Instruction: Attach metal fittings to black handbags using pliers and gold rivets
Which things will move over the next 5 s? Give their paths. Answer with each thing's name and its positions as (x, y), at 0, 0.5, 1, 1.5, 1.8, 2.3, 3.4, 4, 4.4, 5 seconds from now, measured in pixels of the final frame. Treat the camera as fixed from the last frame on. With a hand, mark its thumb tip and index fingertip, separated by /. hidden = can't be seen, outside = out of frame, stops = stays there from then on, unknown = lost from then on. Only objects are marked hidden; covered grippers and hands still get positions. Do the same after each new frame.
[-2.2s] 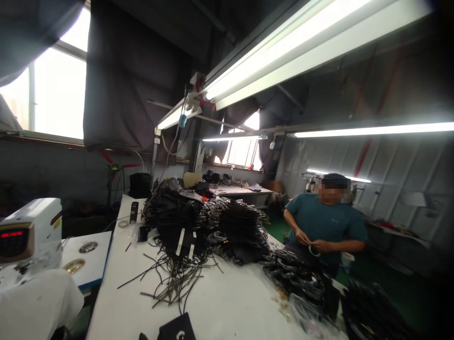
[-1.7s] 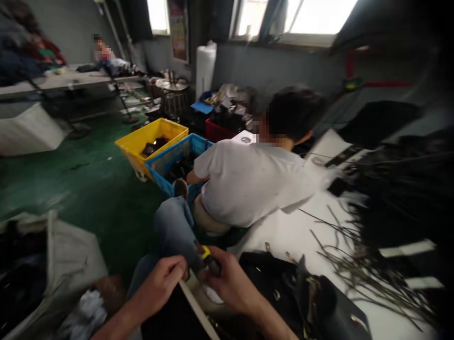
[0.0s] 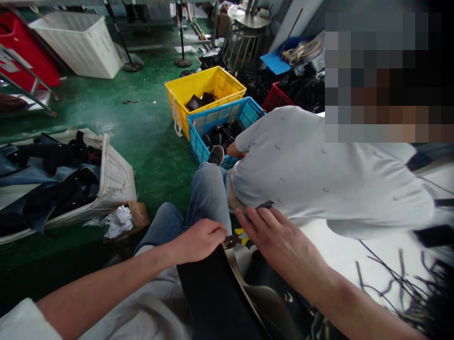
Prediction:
pliers with yellow and black handles: (241, 237) (239, 239) (238, 239) (236, 243) (235, 242) (240, 247) (227, 255) (220, 259) stops
black handbag with beige lining: (223, 297) (222, 301) (221, 301) (220, 302) (220, 301) (229, 305) (214, 301) (203, 312) (205, 304) (202, 297)
left hand: (226, 232)/(217, 244) (226, 231)/(217, 245) (226, 232)/(216, 246) (225, 232)/(216, 247) (223, 233)/(215, 247) (225, 235)/(216, 250) (211, 256)/(203, 265) (204, 251)/(201, 255) (201, 245)/(203, 253) (205, 242)/(205, 252)
right hand: (257, 231)/(238, 211) (254, 231)/(235, 212) (252, 233)/(230, 214) (250, 238)/(232, 216) (253, 239)/(234, 222) (247, 235)/(247, 238) (237, 271)/(230, 268) (238, 277)/(227, 269) (229, 276)/(220, 272) (221, 281)/(213, 278)

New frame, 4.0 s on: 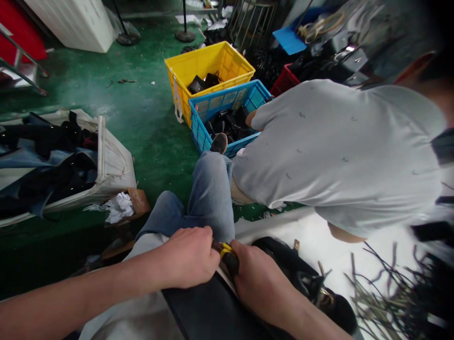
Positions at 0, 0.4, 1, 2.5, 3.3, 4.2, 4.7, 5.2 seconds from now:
pliers with yellow and black handles: (226, 253) (226, 252) (228, 252) (246, 232) (259, 246) (271, 249) (266, 253) (272, 255)
black handbag with beige lining: (211, 310) (213, 301) (210, 294) (233, 286) (244, 289) (259, 295) (256, 296) (260, 302)
left hand: (212, 246)/(208, 249) (208, 239)/(210, 247) (213, 237)/(212, 247) (231, 222)/(229, 238) (237, 231)/(233, 247) (254, 236)/(248, 250) (258, 241)/(250, 254) (260, 243)/(254, 254)
right hand: (246, 273)/(234, 264) (237, 271)/(227, 267) (229, 277)/(220, 273) (265, 233)/(252, 216) (284, 252)/(272, 237) (293, 254)/(287, 241) (287, 262)/(284, 253) (293, 258)/(289, 255)

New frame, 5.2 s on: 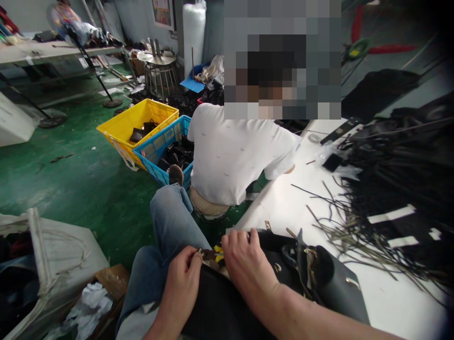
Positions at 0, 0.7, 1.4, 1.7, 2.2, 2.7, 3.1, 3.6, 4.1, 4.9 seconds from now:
pliers with yellow and black handles: (219, 253) (217, 261) (211, 253) (202, 250) (205, 254) (206, 259) (195, 261) (204, 263) (213, 265) (221, 268)
black handbag with beige lining: (216, 306) (224, 308) (206, 314) (206, 323) (204, 314) (212, 337) (213, 333) (216, 330) outside (228, 318)
left hand: (202, 250)/(204, 263) (198, 263)/(201, 270) (192, 267)/(192, 281) (187, 273)/(196, 279) (183, 266)/(192, 275) (197, 274)/(194, 293) (183, 287)/(196, 277) (184, 272)/(194, 278) (197, 276)/(201, 295) (196, 270)/(199, 284)
right hand: (231, 245)/(231, 244) (228, 266)/(226, 264) (213, 251)/(212, 250) (198, 239)/(192, 238) (214, 240)/(205, 234) (196, 247)/(197, 242) (192, 246)/(182, 242) (213, 247)/(199, 235) (212, 248)/(209, 243) (236, 259)/(225, 248)

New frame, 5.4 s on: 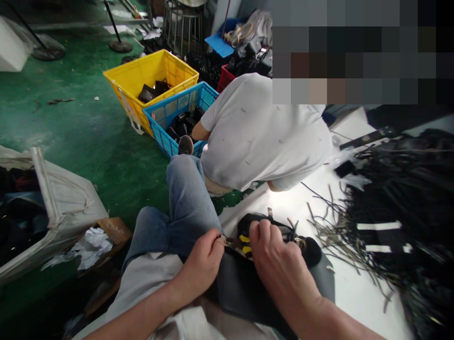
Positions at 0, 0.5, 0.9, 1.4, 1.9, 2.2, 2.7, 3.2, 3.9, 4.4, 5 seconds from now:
pliers with yellow and black handles: (245, 245) (241, 243) (241, 244) (242, 243) (242, 242) (240, 241) (236, 240) (238, 244) (238, 244) (236, 241) (231, 239)
black handbag with beige lining: (252, 286) (246, 283) (244, 283) (248, 281) (252, 281) (250, 279) (248, 279) (253, 285) (255, 289) (263, 289) (261, 287)
left hand: (224, 238)/(224, 251) (222, 235)/(222, 247) (221, 237)/(222, 248) (222, 236)/(224, 245) (222, 235)/(224, 244) (221, 235)/(222, 243) (219, 236)/(223, 243) (217, 237)/(224, 239) (232, 235)/(220, 247) (229, 255)/(232, 251) (215, 269)/(223, 274)
right hand: (268, 241)/(260, 238) (263, 240)/(254, 228) (262, 246)/(255, 229) (263, 245)/(254, 222) (260, 245)/(252, 222) (258, 245)/(248, 221) (254, 246)/(247, 221) (256, 250)/(252, 224) (254, 246)/(249, 228) (244, 229)/(241, 225) (223, 224)/(222, 219)

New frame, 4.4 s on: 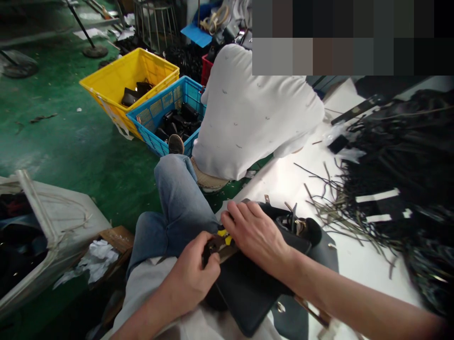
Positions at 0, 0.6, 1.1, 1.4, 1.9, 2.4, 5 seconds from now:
pliers with yellow and black handles: (224, 237) (226, 239) (229, 239) (228, 242) (229, 245) (222, 238) (207, 212)
black handbag with beige lining: (252, 283) (251, 280) (255, 280) (258, 277) (259, 286) (236, 286) (221, 311)
left hand: (217, 253)/(220, 248) (204, 269)/(215, 273) (211, 263)/(213, 273) (212, 255)/(214, 263) (212, 249)/(216, 239) (193, 248)/(203, 242) (206, 297)/(194, 204)
right hand: (231, 223)/(228, 220) (209, 222)/(208, 216) (213, 226)/(218, 223) (219, 228)/(221, 225) (231, 228)/(230, 229) (227, 232)/(220, 229) (197, 231)/(202, 227)

